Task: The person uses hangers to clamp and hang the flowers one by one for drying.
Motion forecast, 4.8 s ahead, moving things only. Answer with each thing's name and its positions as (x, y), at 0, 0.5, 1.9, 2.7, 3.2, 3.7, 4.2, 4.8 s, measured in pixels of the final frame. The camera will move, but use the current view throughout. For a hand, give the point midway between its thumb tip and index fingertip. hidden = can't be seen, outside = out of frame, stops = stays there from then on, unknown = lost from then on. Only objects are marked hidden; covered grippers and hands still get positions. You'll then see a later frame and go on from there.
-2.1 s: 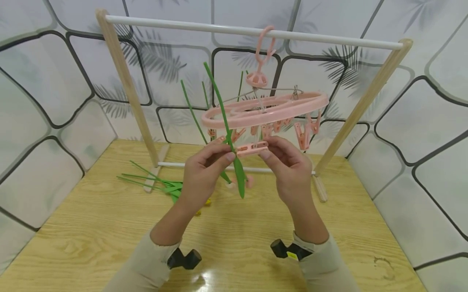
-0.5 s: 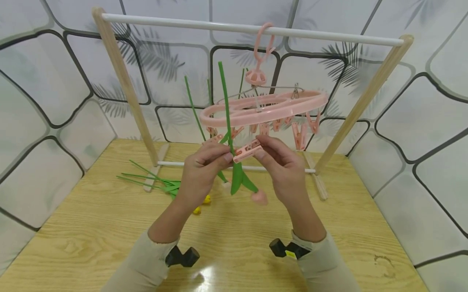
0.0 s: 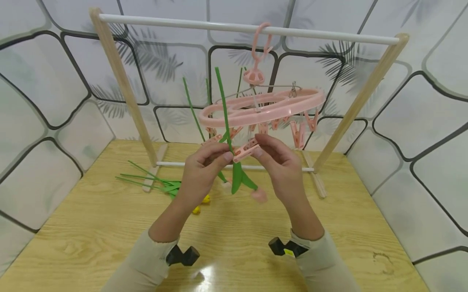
yellow and red tulip: (163, 183) (163, 183) (163, 183) (163, 183) (163, 183) (158, 192) (156, 195) (148, 195)
left hand: (231, 153) (232, 152) (205, 159) (161, 177) (153, 181) (152, 186) (152, 190) (141, 189)
right hand: (256, 144) (252, 147) (295, 112) (293, 124) (292, 124) stops

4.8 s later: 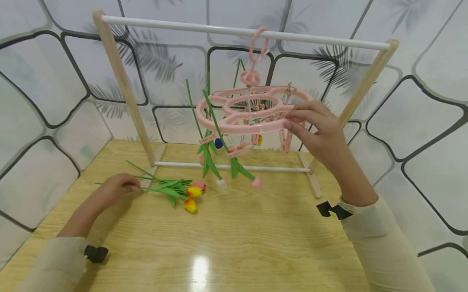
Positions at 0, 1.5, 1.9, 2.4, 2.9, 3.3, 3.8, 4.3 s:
yellow and red tulip: (152, 190) (191, 187) (209, 180) (226, 170) (236, 168) (247, 171) (253, 173) (255, 171)
left hand: (140, 188) (177, 185) (193, 179) (209, 172) (222, 170) (235, 175) (242, 177) (237, 172)
right hand: (285, 123) (282, 120) (292, 116) (303, 142) (272, 166) (248, 175) (242, 180) (248, 177)

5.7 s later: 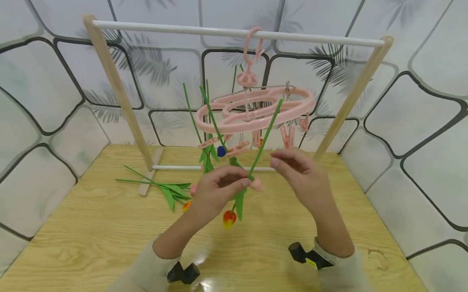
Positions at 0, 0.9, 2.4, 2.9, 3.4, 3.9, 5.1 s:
yellow and red tulip: (249, 176) (244, 173) (239, 170) (240, 170) (239, 170) (236, 169) (235, 168)
left hand: (248, 180) (244, 178) (239, 173) (240, 173) (239, 172) (235, 171) (235, 170)
right hand: (272, 160) (304, 106) (267, 119) (286, 129) (259, 137) (252, 135) (254, 141)

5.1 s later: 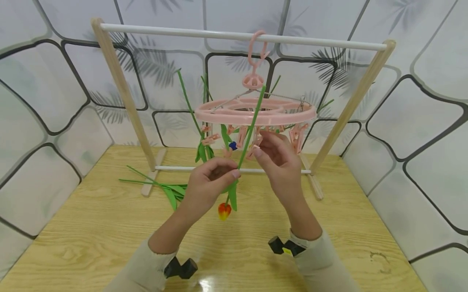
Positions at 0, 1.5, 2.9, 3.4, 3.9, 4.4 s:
yellow and red tulip: (238, 169) (237, 155) (237, 154) (236, 153) (231, 152) (241, 155)
left hand: (238, 171) (236, 154) (235, 153) (234, 153) (226, 150) (222, 148)
right hand: (257, 142) (269, 146) (261, 147) (259, 147) (279, 138) (301, 113)

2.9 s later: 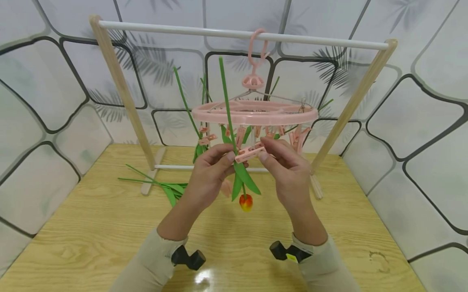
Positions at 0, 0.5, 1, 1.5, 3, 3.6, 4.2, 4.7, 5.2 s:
left hand: (235, 152) (233, 153) (226, 149) (222, 148) (149, 175) (146, 179) stops
right hand: (261, 147) (259, 146) (279, 138) (301, 112) (298, 118) stops

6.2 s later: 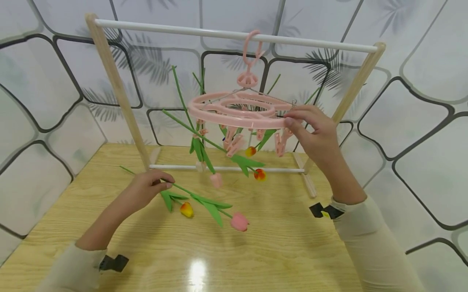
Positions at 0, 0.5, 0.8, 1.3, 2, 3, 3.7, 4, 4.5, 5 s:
bright pink tulip: (192, 194) (205, 199) (215, 199) (233, 194) (233, 182) (236, 184) (239, 190) (242, 189) (239, 185) (240, 185)
left hand: (173, 185) (185, 187) (196, 187) (214, 180) (210, 171) (222, 180) (192, 179) (229, 183) (239, 188) (237, 189)
right hand: (285, 120) (279, 121) (286, 116) (279, 152) (244, 185) (232, 187) (237, 192) (242, 191) (242, 184) (242, 183)

